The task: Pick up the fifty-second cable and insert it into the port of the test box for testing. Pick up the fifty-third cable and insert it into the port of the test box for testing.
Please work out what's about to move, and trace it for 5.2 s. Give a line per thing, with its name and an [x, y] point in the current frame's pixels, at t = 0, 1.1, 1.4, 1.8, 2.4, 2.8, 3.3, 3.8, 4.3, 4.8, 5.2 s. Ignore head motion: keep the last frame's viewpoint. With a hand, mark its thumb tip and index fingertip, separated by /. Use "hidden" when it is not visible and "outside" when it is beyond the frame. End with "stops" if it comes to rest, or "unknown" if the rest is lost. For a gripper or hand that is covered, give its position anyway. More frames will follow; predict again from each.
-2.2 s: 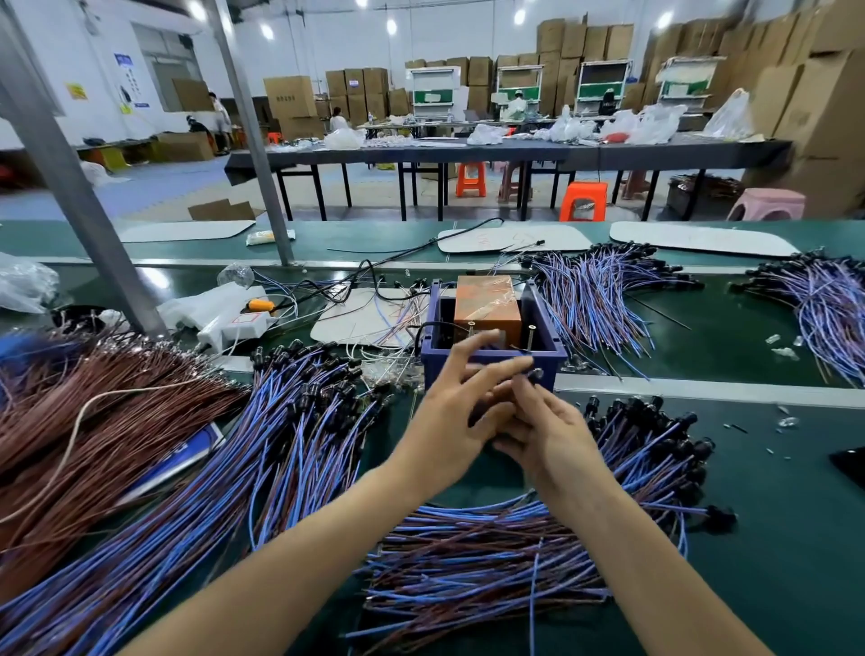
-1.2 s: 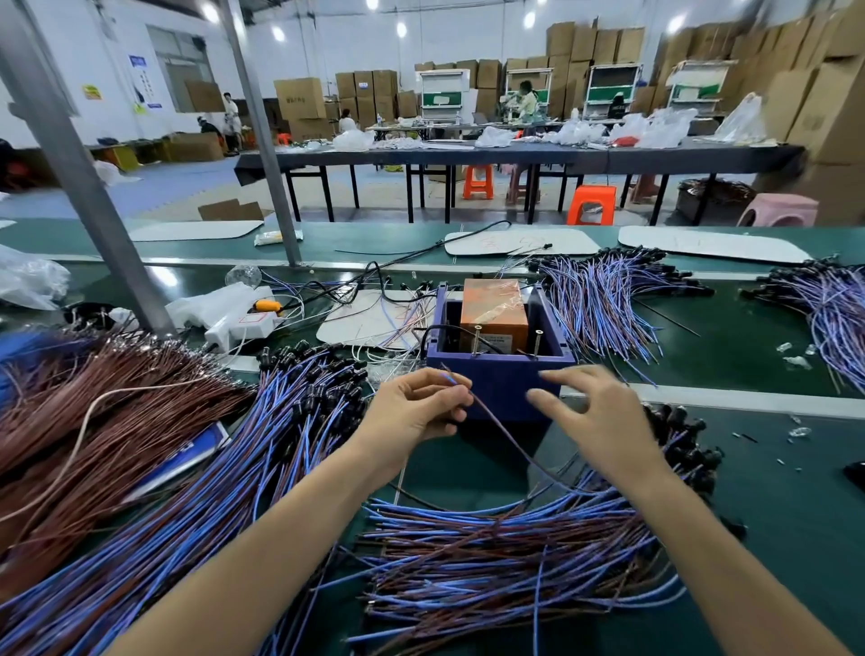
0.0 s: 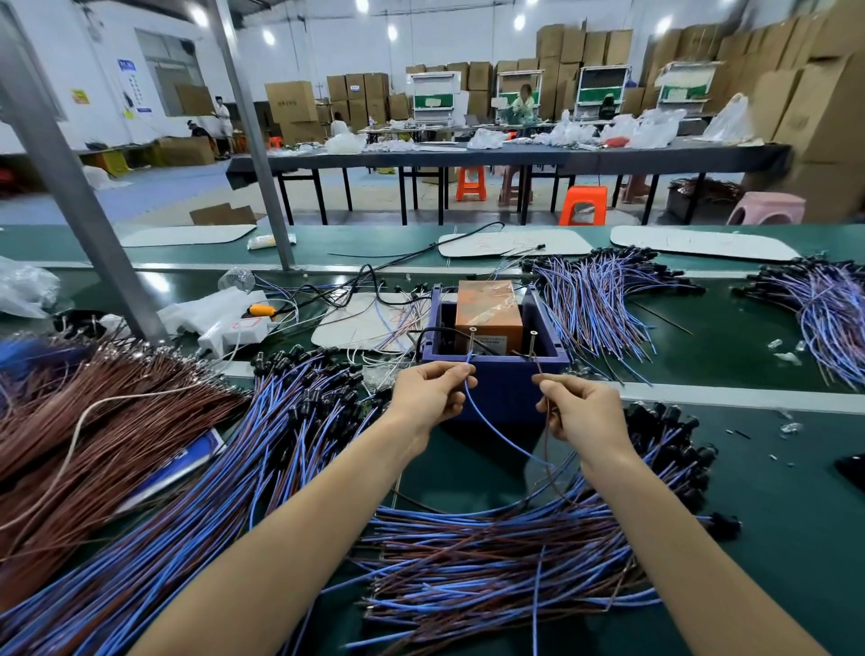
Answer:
blue and brown cable with black bulb socket: [551, 472] [523, 505] hidden hidden hidden hidden hidden hidden hidden hidden hidden
blue and brown cable with black bulb socket: hidden hidden hidden [287, 479] [456, 454] [538, 482] [547, 494] [542, 496] [536, 489] [552, 478] [554, 478]
left hand: [469, 367]/[477, 370] [368, 319]/[394, 329] [380, 425]/[383, 399] [365, 404]/[380, 374] [441, 466]/[447, 458] [408, 472]/[413, 466] [484, 400]/[489, 395] [501, 383]/[505, 385] [493, 372]/[500, 375] [470, 362]/[476, 369] [476, 362]/[480, 370]
right hand: [543, 382]/[530, 379] [457, 486]/[448, 479] [457, 501]/[436, 503] [466, 478]/[443, 479] [548, 388]/[525, 402] [620, 404]/[669, 376] [502, 416]/[498, 413] [516, 397]/[504, 412] [522, 391]/[519, 403] [536, 384]/[528, 394] [533, 383]/[525, 392]

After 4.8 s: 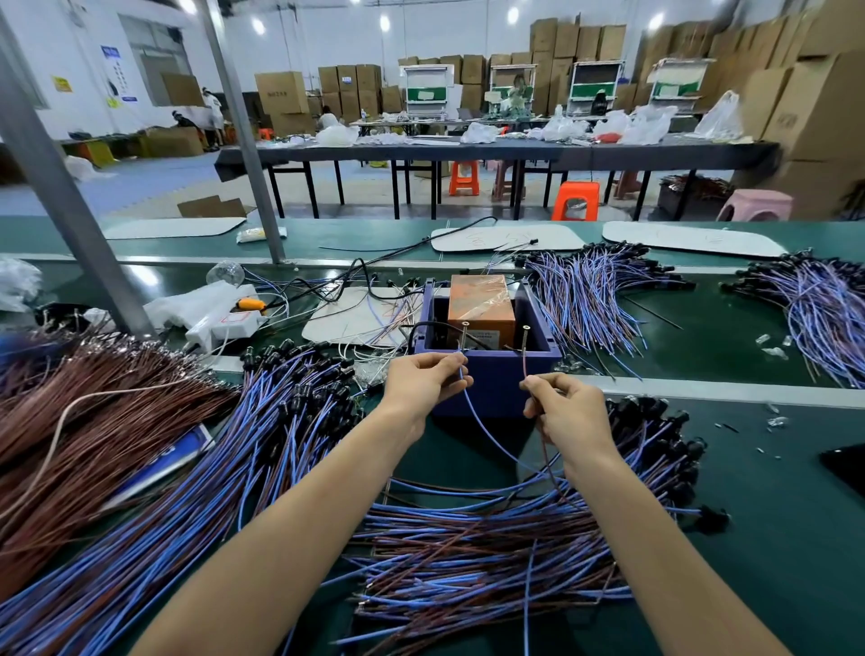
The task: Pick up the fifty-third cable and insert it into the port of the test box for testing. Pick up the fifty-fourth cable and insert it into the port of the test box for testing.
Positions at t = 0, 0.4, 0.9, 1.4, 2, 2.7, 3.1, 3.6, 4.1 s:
blue and brown cable with black bulb socket: [543, 472] [545, 472] [501, 485] [480, 497] hidden hidden hidden hidden hidden
blue and brown cable with black bulb socket: hidden hidden hidden hidden [386, 468] [558, 469] [513, 486] [527, 466] [567, 457]
left hand: [462, 356]/[468, 363] [469, 357]/[472, 364] [437, 343]/[448, 335] [367, 432]/[361, 412] [483, 418]/[503, 408] [417, 460]/[419, 457] [406, 408]/[406, 402] [556, 467]/[566, 482] [446, 355]/[467, 354]
right hand: [528, 378]/[520, 388] [525, 378]/[517, 386] [470, 426]/[459, 427] [443, 501]/[429, 491] [504, 458]/[478, 425] [659, 434]/[686, 424] [618, 445]/[625, 427] [626, 424]/[626, 416] [643, 444]/[640, 435]

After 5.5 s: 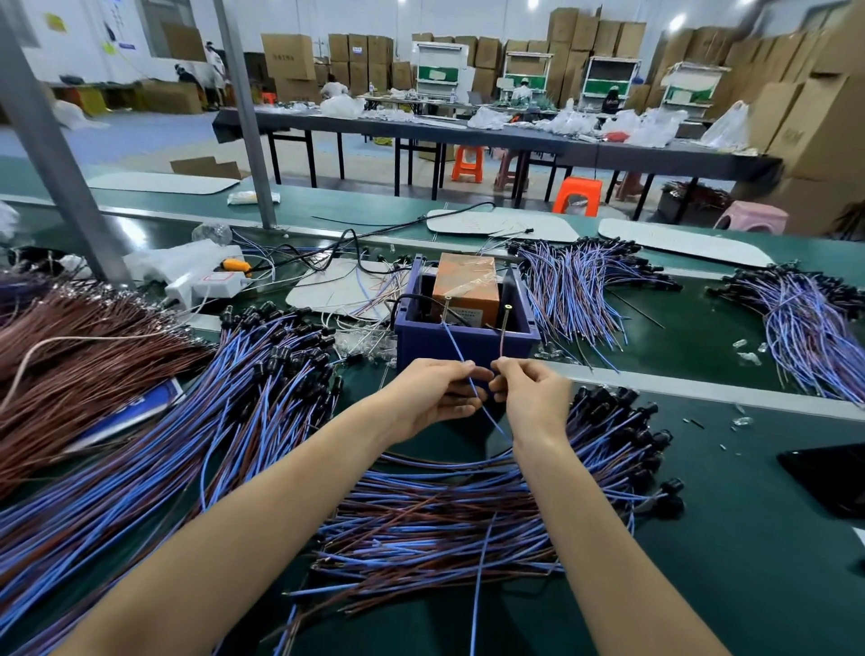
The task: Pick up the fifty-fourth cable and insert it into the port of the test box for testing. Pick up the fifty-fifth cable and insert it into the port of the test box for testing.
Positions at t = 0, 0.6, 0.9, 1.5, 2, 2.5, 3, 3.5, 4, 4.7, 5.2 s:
blue and brown cable with black bulb socket: [514, 442] [514, 441] [516, 437] [502, 444] [493, 489] hidden hidden hidden hidden hidden hidden
blue and brown cable with black bulb socket: hidden hidden hidden hidden hidden hidden [353, 440] [497, 401] [513, 425] [497, 446] [503, 450]
left hand: [474, 364]/[492, 377] [473, 361]/[493, 375] [468, 356]/[488, 369] [358, 369]/[375, 365] [340, 361]/[342, 365] [370, 393]/[356, 381] [470, 346]/[492, 323] [402, 418]/[414, 419] [405, 345]/[409, 347] [464, 337]/[474, 339] [446, 331]/[452, 337]
right hand: [498, 363]/[489, 367] [503, 361]/[494, 366] [509, 356]/[499, 363] [508, 460]/[486, 433] [532, 501]/[513, 475] [508, 471]/[493, 464] [462, 344]/[445, 350] [626, 356]/[608, 363] [568, 385]/[632, 353] [495, 366]/[478, 381] [506, 367]/[489, 378]

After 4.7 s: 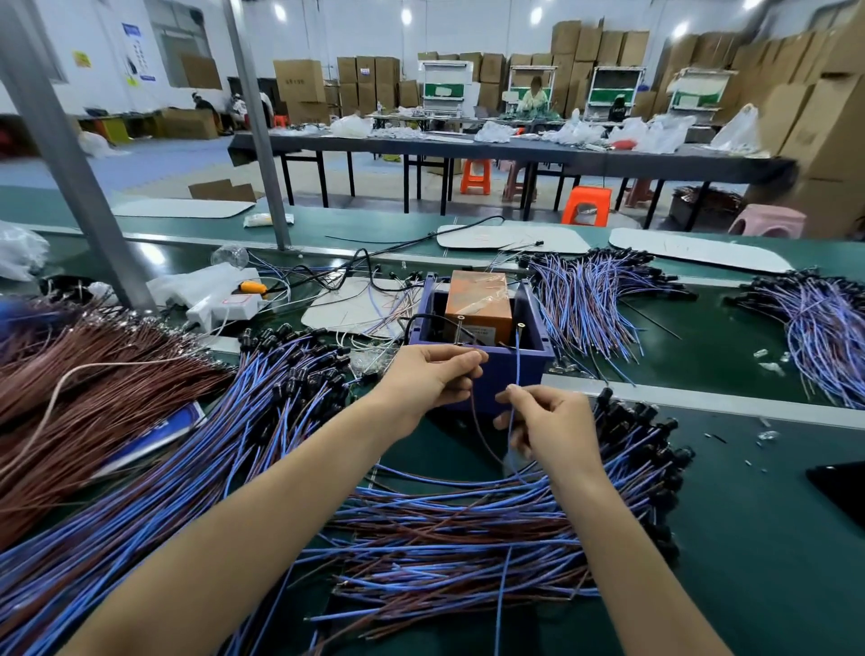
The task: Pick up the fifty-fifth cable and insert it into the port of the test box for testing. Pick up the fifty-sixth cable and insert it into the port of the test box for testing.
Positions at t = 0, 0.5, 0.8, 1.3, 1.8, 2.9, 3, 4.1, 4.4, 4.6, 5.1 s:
blue and brown cable with black bulb socket: [515, 467] [521, 469] [519, 469] [523, 468] [525, 471] [513, 501] [492, 494] hidden hidden hidden hidden
blue and brown cable with black bulb socket: hidden hidden hidden hidden hidden hidden hidden [500, 435] [508, 475] [494, 495] [506, 482]
left hand: [478, 356]/[489, 359] [460, 350]/[467, 356] [463, 348]/[469, 355] [465, 349]/[472, 354] [467, 348]/[474, 355] [361, 318]/[368, 311] [349, 335]/[352, 328] [440, 460]/[456, 468] [387, 448]/[384, 455] [392, 411]/[395, 409] [470, 347]/[473, 344]
right hand: [510, 385]/[494, 400] [521, 385]/[505, 397] [513, 387]/[498, 399] [510, 382]/[496, 394] [509, 387]/[494, 396] [447, 465]/[455, 480] [445, 450]/[458, 461] [588, 365]/[559, 381] [605, 419]/[610, 436] [576, 415]/[612, 460] [470, 365]/[462, 371]

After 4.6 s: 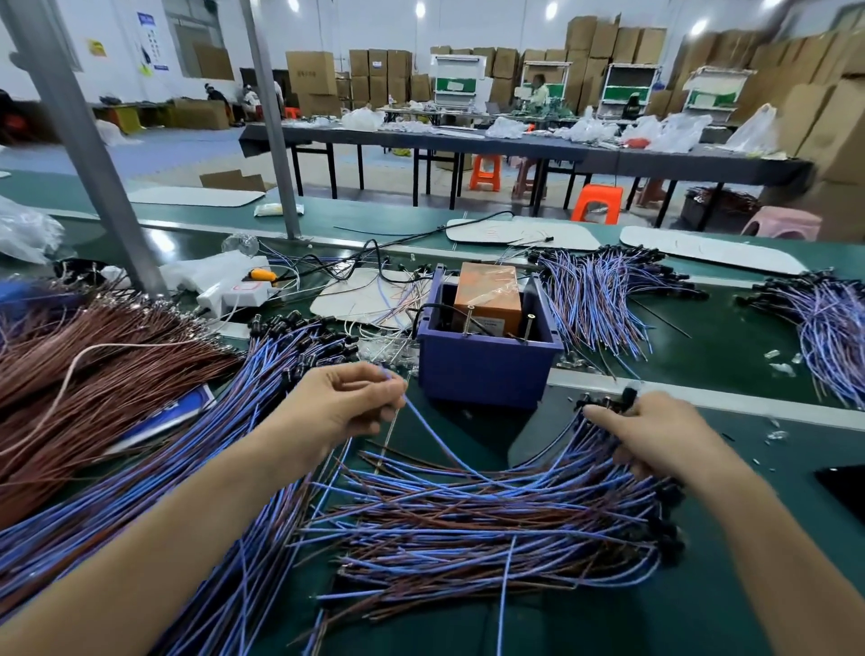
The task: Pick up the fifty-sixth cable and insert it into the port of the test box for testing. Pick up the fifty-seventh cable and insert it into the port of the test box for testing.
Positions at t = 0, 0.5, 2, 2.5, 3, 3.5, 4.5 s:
blue and brown cable with black bulb socket: [500, 483] [512, 470] [515, 470] [515, 468] [514, 465] [504, 487] hidden
left hand: [401, 395]/[404, 394] [480, 336]/[483, 332] [472, 341]/[479, 347] [462, 341]/[469, 348] [465, 341]/[472, 348] [435, 391]/[445, 389] [398, 378]/[399, 371]
right hand: [584, 407]/[619, 453] [480, 354]/[471, 360] [540, 373]/[537, 376] [527, 371]/[523, 374] [526, 372]/[519, 373] [433, 430]/[423, 439] [455, 441]/[434, 432]

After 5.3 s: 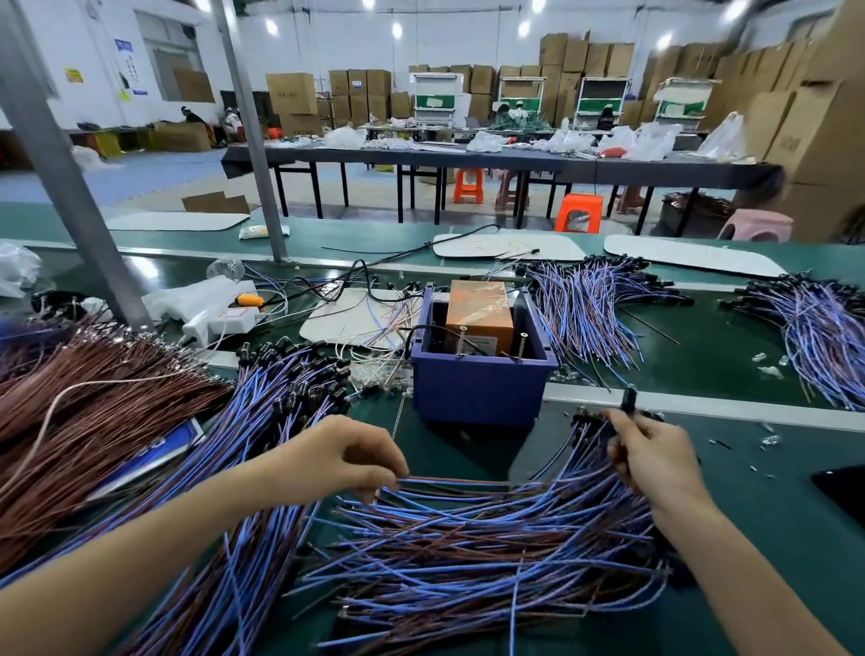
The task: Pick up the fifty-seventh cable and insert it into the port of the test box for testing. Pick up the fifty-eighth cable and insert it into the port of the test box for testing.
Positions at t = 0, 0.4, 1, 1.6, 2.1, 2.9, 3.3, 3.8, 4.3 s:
blue and brown cable with black bulb socket: [507, 483] [523, 508] [518, 505] [514, 503] [514, 504] [485, 529] hidden hidden hidden
blue and brown cable with black bulb socket: hidden hidden hidden hidden hidden hidden [256, 492] [389, 488] [531, 460]
left hand: [397, 477]/[406, 475] [436, 461]/[448, 461] [463, 367]/[469, 373] [466, 372]/[473, 380] [471, 377]/[477, 386] [350, 446]/[349, 418] [343, 431]/[367, 411] [518, 431]/[523, 387] [400, 401]/[403, 404]
right hand: [613, 410]/[594, 430] [486, 418]/[491, 428] [520, 400]/[516, 406] [518, 402]/[510, 407] [520, 403]/[511, 408] [417, 518]/[404, 501] [428, 522]/[415, 509] [521, 451]/[498, 418] [653, 443]/[659, 424]

